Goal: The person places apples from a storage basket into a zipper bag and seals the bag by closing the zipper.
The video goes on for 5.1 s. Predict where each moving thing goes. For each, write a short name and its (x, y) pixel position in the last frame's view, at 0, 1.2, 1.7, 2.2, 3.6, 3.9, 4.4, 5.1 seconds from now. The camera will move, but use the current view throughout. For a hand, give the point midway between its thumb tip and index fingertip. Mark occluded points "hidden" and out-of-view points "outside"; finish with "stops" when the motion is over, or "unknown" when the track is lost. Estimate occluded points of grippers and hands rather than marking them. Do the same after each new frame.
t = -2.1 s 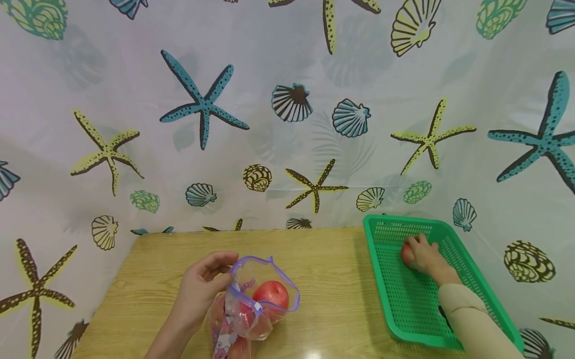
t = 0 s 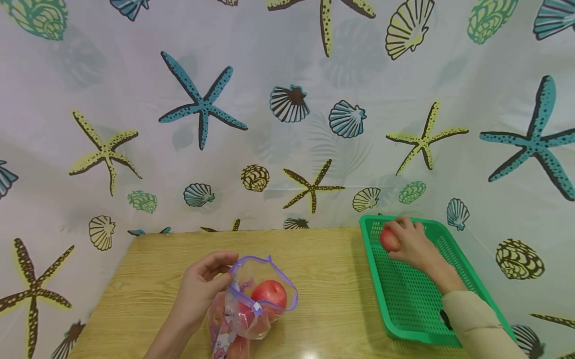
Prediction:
red apple: (391, 237) (341, 234) (321, 242) (291, 259) (248, 287) stops
right hand: (384, 237) (338, 238) (318, 247) (290, 264) (264, 295) (262, 303) (279, 258) (271, 259)

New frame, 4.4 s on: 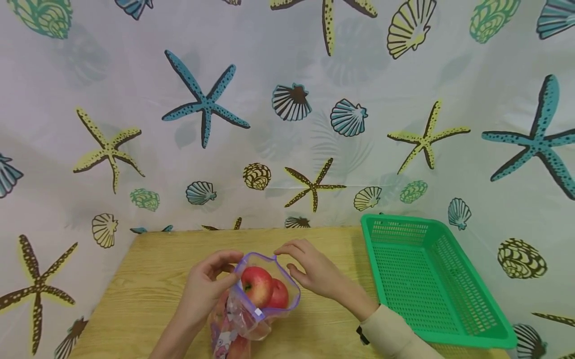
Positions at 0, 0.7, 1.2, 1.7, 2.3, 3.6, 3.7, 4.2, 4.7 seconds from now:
red apple: (256, 286) (255, 285) (257, 297) (249, 307) (244, 309) (256, 318) (249, 315) (261, 319) (261, 319)
clear printed zipper bag with apples: (251, 309) (249, 307) (251, 311) (251, 316) (256, 315) (277, 312) (279, 311) (287, 315) (287, 311)
left hand: (246, 260) (243, 261) (246, 267) (236, 273) (230, 270) (224, 285) (223, 277) (231, 277) (229, 275)
right hand: (282, 257) (274, 258) (276, 258) (286, 258) (304, 263) (337, 270) (343, 268) (353, 273) (337, 267)

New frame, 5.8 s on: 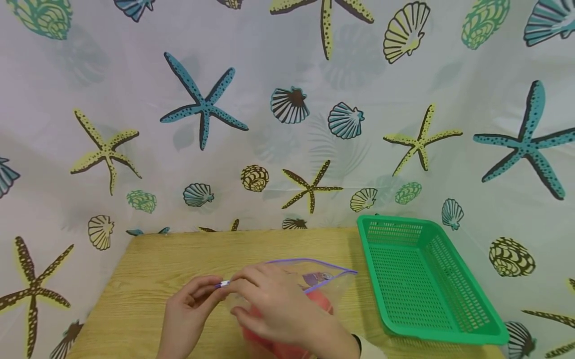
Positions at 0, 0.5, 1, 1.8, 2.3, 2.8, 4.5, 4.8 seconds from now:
clear printed zipper bag with apples: (304, 305) (301, 303) (302, 304) (284, 317) (286, 317) (288, 317) (271, 312) (289, 326)
left hand: (229, 278) (229, 282) (229, 286) (230, 281) (229, 281) (229, 281) (279, 262) (284, 300)
right hand: (234, 292) (230, 288) (237, 289) (315, 275) (341, 274) (354, 277) (296, 331) outside

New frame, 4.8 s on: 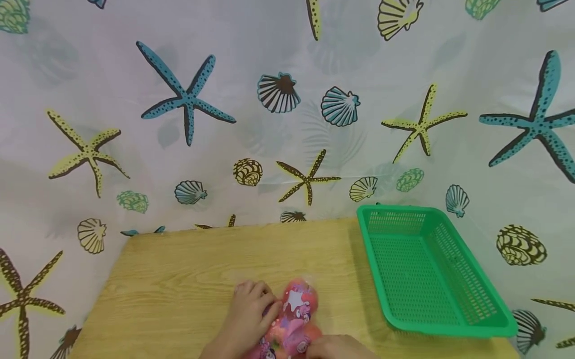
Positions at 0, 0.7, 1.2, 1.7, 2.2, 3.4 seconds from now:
clear printed zipper bag with apples: (287, 325) (281, 322) (278, 318) (276, 313) (266, 309) (154, 273)
left hand: (282, 298) (282, 302) (282, 285) (291, 307) (279, 299) (167, 248)
right hand: outside (292, 327) (292, 304) (292, 310) (280, 302) unknown

